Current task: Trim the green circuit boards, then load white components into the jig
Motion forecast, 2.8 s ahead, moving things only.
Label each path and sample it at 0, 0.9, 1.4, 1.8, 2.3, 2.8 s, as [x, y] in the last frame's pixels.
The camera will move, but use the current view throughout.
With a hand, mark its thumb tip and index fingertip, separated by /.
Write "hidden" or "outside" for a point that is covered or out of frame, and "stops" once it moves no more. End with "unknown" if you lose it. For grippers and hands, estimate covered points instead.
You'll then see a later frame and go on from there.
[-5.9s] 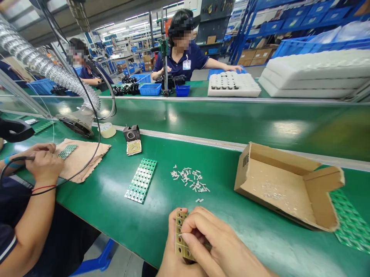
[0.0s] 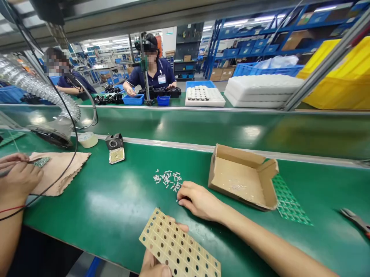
tan perforated circuit board panel: [180, 249] [180, 250] [183, 240] [178, 241] [173, 243] [175, 240]
left hand: [44, 157]/[57, 164] [13, 161]/[25, 169] [137, 208]/[141, 196] unknown
right hand: [180, 199]/[180, 201] [186, 200]/[187, 204] [188, 196]/[183, 197] [168, 242]/[167, 253] [178, 239]/[178, 254] [177, 239]/[177, 254]

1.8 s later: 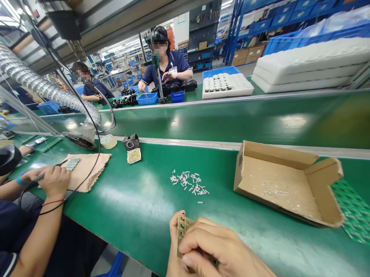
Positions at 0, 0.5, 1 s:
right hand: [188, 251]/[187, 263] [198, 249]/[199, 266] [198, 249]/[198, 265]

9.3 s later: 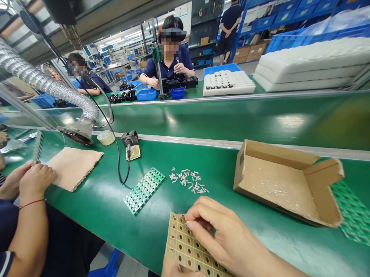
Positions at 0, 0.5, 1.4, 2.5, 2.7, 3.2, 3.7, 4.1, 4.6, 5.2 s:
tan perforated circuit board panel: [197, 252] [195, 251] [193, 250] [193, 248] [193, 251] [202, 249] [201, 245] [202, 244] [192, 245] [190, 244]
small white component: hidden hidden hidden hidden hidden hidden [200, 180] [195, 219] [183, 232] [181, 228]
left hand: outside/[191, 211] outside/[188, 211] outside/[195, 220] [106, 212]/[135, 195] [44, 163]/[48, 169] [154, 231]/[165, 215] [183, 244]/[189, 223] [193, 265]/[189, 214] [202, 276]/[187, 210] [166, 243]/[160, 197]
right hand: [192, 218]/[191, 229] [191, 220]/[188, 231] [191, 221]/[190, 233] [191, 224]/[187, 231] [190, 225]/[187, 237] [206, 181]/[205, 187] [203, 181]/[202, 186] [195, 219]/[199, 223] [190, 230]/[185, 241] [188, 226]/[188, 239]

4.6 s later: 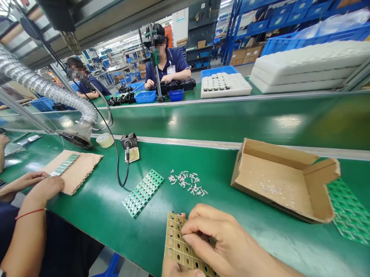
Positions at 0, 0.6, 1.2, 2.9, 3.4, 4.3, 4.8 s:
tan perforated circuit board panel: [192, 248] [189, 247] [190, 247] [201, 248] stops
left hand: outside/[186, 212] [165, 246]/[159, 200] [87, 181]/[85, 171] [187, 243]/[187, 219] unknown
right hand: [189, 232]/[184, 243] [187, 228]/[187, 241] [188, 231]/[186, 239] [208, 192]/[208, 197] [210, 193]/[210, 198] [212, 193]/[211, 200] [198, 213]/[195, 218]

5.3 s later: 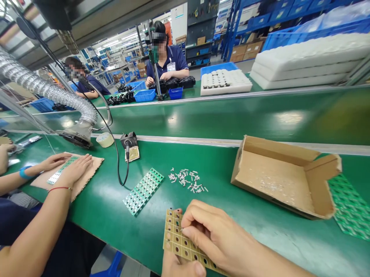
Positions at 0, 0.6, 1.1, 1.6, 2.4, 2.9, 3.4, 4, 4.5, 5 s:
tan perforated circuit board panel: [194, 242] [186, 240] [186, 241] [186, 241] [185, 241] [186, 242] [188, 245] [201, 247] [201, 247] [200, 244]
small white component: [182, 229] [180, 235] [180, 236] [180, 238] [178, 240] [179, 240] [180, 243] hidden hidden hidden
left hand: [199, 267]/[193, 219] [206, 274]/[194, 214] [210, 271]/[196, 232] [213, 274]/[194, 229] [184, 230]/[188, 236] [184, 229]/[188, 215] [174, 224]/[183, 213] outside/[180, 218] [202, 276]/[180, 218] [194, 260]/[186, 215]
right hand: [188, 226]/[191, 236] [186, 232]/[189, 244] [187, 232]/[188, 246] [189, 234]/[191, 248] [189, 239]/[187, 249] [190, 240]/[185, 246] [189, 236]/[188, 253] [201, 187]/[199, 192] [205, 181]/[205, 188] [200, 204]/[195, 209]

